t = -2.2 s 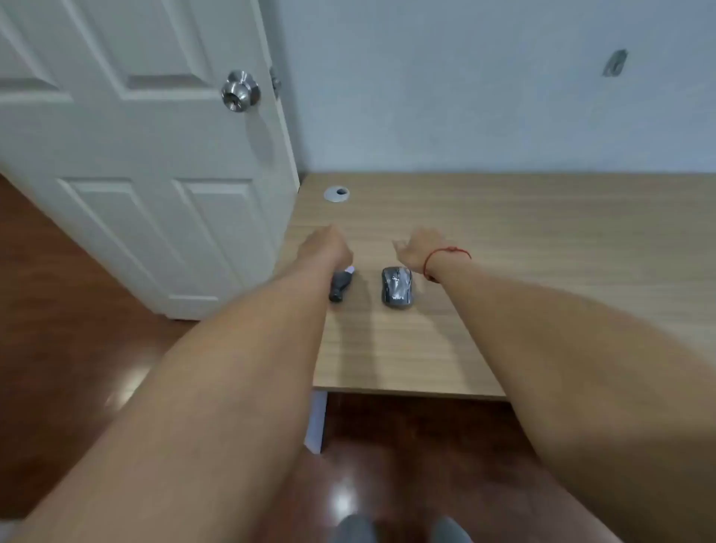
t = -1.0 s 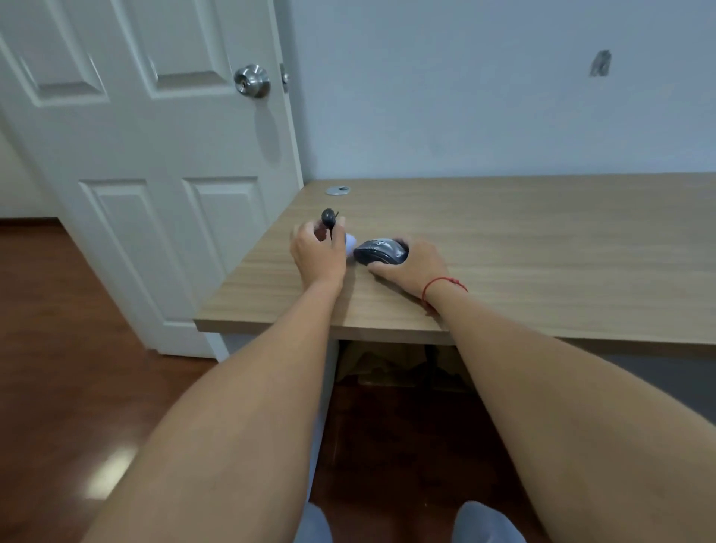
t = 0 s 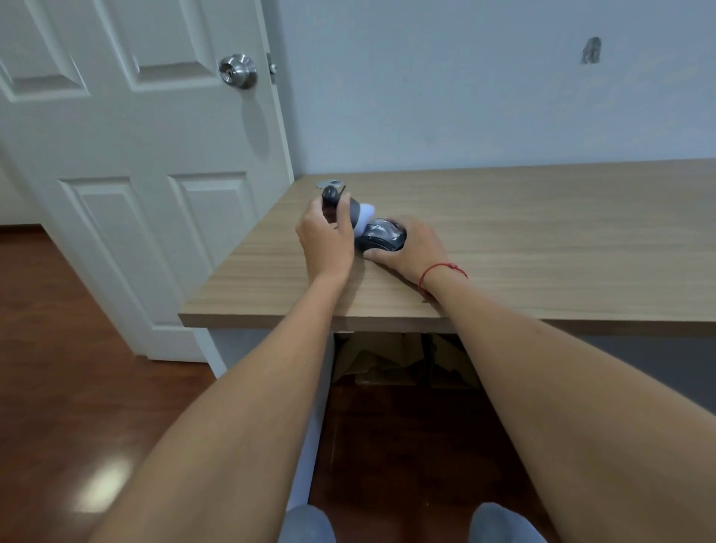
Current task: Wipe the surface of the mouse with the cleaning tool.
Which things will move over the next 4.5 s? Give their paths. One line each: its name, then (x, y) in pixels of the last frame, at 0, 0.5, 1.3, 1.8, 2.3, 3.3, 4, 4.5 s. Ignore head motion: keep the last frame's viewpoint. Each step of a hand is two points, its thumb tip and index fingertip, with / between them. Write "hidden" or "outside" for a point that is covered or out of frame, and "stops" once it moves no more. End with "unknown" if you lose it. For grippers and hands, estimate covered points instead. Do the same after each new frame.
black-handled cleaning brush with white head: (349, 208) (349, 220) (359, 216) (342, 223) (349, 215) (337, 222) (366, 220) (343, 224)
left hand: (345, 194)/(342, 211) (344, 202)/(338, 213) (355, 199)/(349, 204) (344, 213)/(336, 221) (341, 198)/(338, 212) (333, 212)/(323, 217) (362, 207)/(354, 212) (335, 210)/(329, 222)
right hand: (364, 254)/(380, 232) (367, 255)/(380, 247) (368, 251)/(386, 243) (369, 254)/(389, 231) (368, 254)/(384, 226) (365, 252)/(385, 232) (367, 249)/(389, 245) (370, 251)/(387, 246)

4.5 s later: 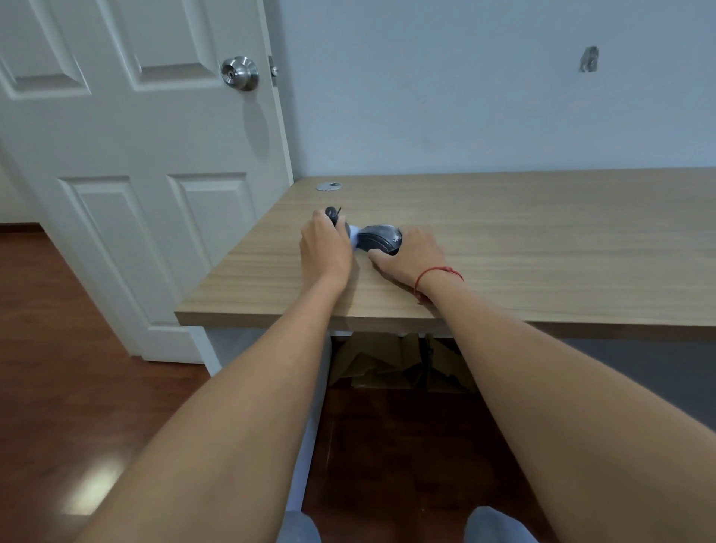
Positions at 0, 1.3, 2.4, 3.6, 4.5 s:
black-handled cleaning brush with white head: (341, 225) (352, 224) (365, 221) (360, 220) (350, 216)
left hand: (334, 211)/(328, 223) (347, 208)/(342, 224) (366, 207)/(358, 220) (353, 202)/(348, 217) (344, 201)/(340, 219)

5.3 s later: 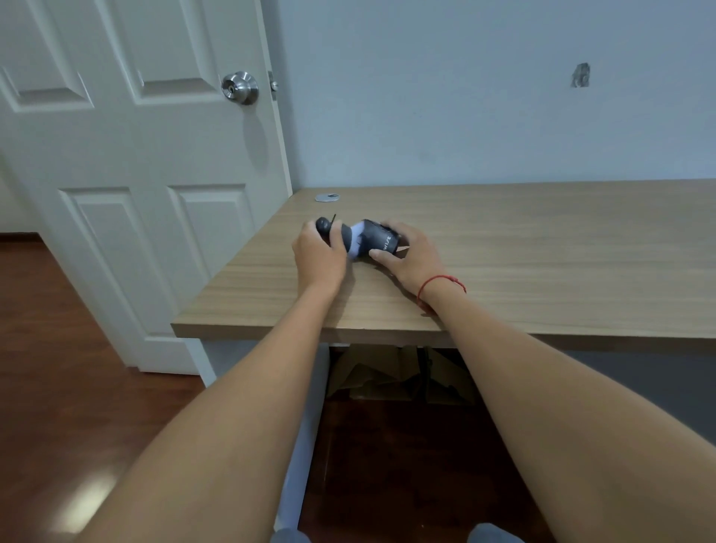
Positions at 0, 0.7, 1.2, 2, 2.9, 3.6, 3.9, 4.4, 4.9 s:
black-handled cleaning brush with white head: (340, 234) (337, 238) (355, 225) (345, 232) (352, 220) (353, 226) (336, 227) (336, 224) (355, 226)
left hand: (336, 216)/(332, 231) (332, 222)/(328, 237) (354, 211)/(347, 226) (347, 222)/(340, 237) (351, 209)/(344, 218) (355, 211)/(349, 224) (340, 217)/(333, 234) (333, 209)/(331, 225) (358, 215)/(352, 231)
right hand: (373, 253)/(380, 223) (372, 257)/(383, 233) (372, 256)/(383, 234) (372, 255)/(383, 235) (369, 257)/(379, 228) (374, 258)/(377, 233) (370, 256)/(378, 232) (375, 246)/(372, 236) (382, 241)/(390, 219)

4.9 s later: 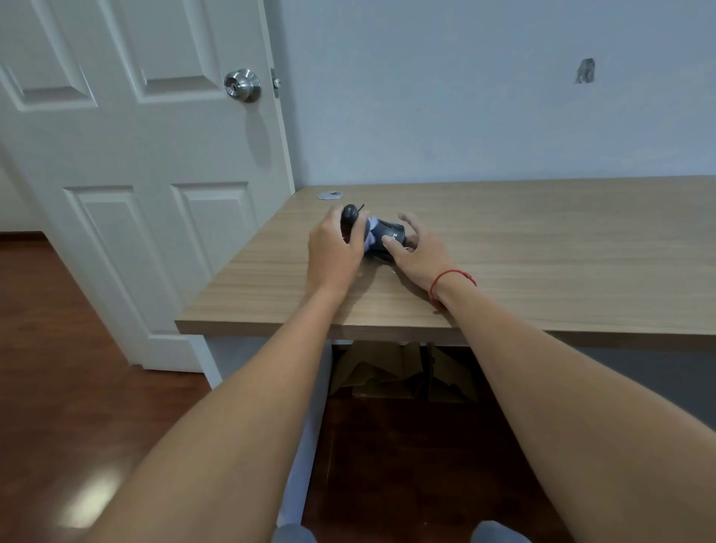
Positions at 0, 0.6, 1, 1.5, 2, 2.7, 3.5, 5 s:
dark gray computer mouse: (386, 237) (392, 238) (404, 242) (386, 244) (386, 246) (393, 240) (387, 244) (382, 255)
black-handled cleaning brush with white head: (358, 223) (361, 225) (385, 231) (350, 235) (354, 228) (361, 238) (350, 237) (369, 235)
left hand: (361, 212)/(355, 228) (366, 214)/(358, 228) (387, 221)/(375, 232) (351, 226)/(342, 242) (358, 218)/(348, 238) (358, 222)/(348, 248) (351, 222)/(340, 241) (374, 225)/(361, 240)
right hand: (385, 238)/(393, 217) (373, 261)/(392, 228) (377, 260)/(390, 235) (371, 265)/(400, 229) (370, 249)/(384, 248) (391, 232)/(394, 247) (367, 242)/(385, 261) (397, 231)/(393, 247)

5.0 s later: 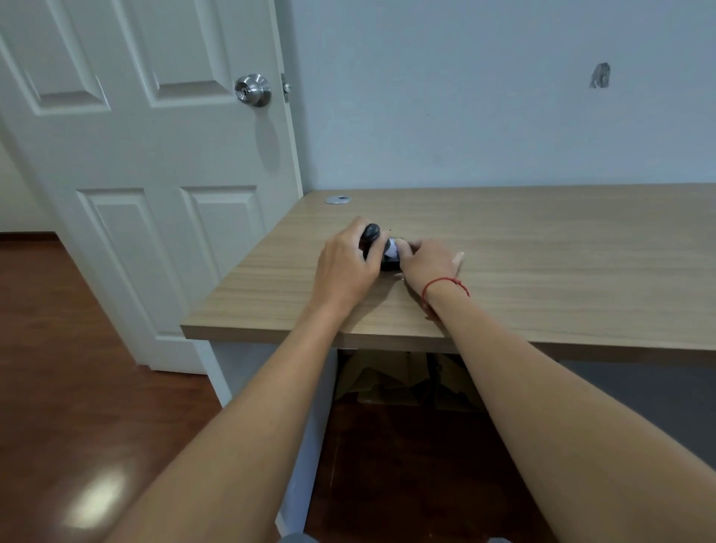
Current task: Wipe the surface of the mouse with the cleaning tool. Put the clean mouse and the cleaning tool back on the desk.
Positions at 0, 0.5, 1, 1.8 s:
dark gray computer mouse: (390, 262) (391, 262) (400, 253) (398, 239)
black-handled cleaning brush with white head: (378, 242) (381, 244) (384, 251) (356, 241)
left hand: (383, 231)/(370, 246) (387, 233)/(373, 242) (393, 241)/(379, 253) (376, 253)/(361, 245)
right hand: (406, 238)/(401, 253) (404, 255)/(384, 243) (403, 236)/(387, 259) (396, 237)/(402, 238)

